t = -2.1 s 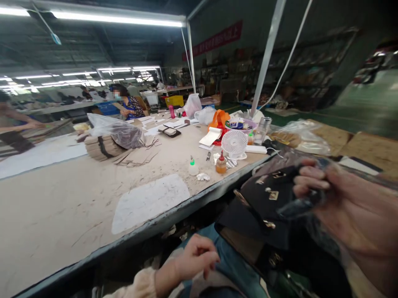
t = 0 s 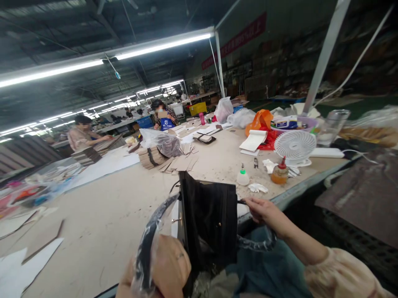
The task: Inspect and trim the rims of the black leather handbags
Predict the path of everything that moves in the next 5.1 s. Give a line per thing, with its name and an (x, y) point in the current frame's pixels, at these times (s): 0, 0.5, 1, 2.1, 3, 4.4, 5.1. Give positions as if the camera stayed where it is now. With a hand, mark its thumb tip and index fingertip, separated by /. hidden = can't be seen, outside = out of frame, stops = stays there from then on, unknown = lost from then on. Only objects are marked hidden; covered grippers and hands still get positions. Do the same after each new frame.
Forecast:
black leather handbag with gold clasp: (208, 219) (211, 198) (214, 207) (205, 205) (195, 217) (205, 218) (205, 217)
left hand: outside (191, 234)/(194, 231) (198, 253)/(204, 254) (188, 236)/(177, 230) (179, 212)/(177, 206) (189, 210)/(188, 200) (184, 211)/(185, 202)
right hand: (247, 201)/(245, 208) (245, 203)/(242, 191) (210, 200)/(207, 199) (234, 206)/(233, 181) (206, 218)/(197, 211) (189, 209)/(186, 210) (190, 208)/(184, 209)

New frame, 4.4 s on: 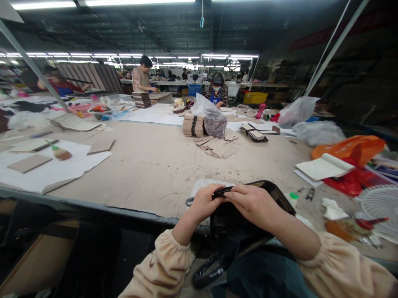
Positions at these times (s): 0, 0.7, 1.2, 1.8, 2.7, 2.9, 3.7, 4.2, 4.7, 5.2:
black leather handbag with gold clasp: (244, 219) (245, 219) (246, 218) (248, 216) (250, 218) (250, 218) (250, 221) (249, 220) (252, 222) (253, 223)
left hand: (226, 199)/(228, 189) (221, 197)/(226, 189) (222, 197)/(226, 192) (224, 196)/(226, 191) (224, 195)/(226, 190) (224, 196)/(227, 190) (224, 199)/(224, 191) (225, 201)/(224, 191) (224, 202)/(229, 197) (225, 204)/(231, 200)
right hand: (231, 200)/(225, 197) (232, 200)/(224, 195) (231, 195)/(227, 199) (232, 194)/(230, 198) (236, 198)/(229, 192) (233, 200)/(227, 191) (233, 202)/(231, 194) (232, 197)/(230, 198) (233, 198)/(232, 202) (234, 198)/(234, 206)

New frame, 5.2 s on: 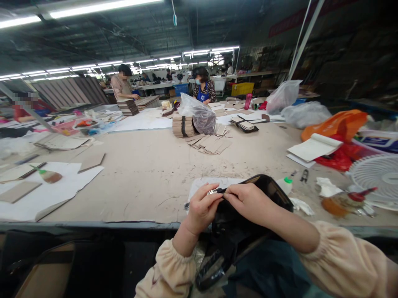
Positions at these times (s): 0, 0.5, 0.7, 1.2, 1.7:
left hand: (219, 201)/(223, 197) (217, 200)/(221, 196) (219, 201)/(221, 199) (218, 202)/(220, 199) (219, 201)/(214, 188)
right hand: (227, 194)/(228, 201) (230, 205)/(220, 196) (230, 202)/(224, 200) (228, 199)/(223, 197) (228, 201)/(220, 198)

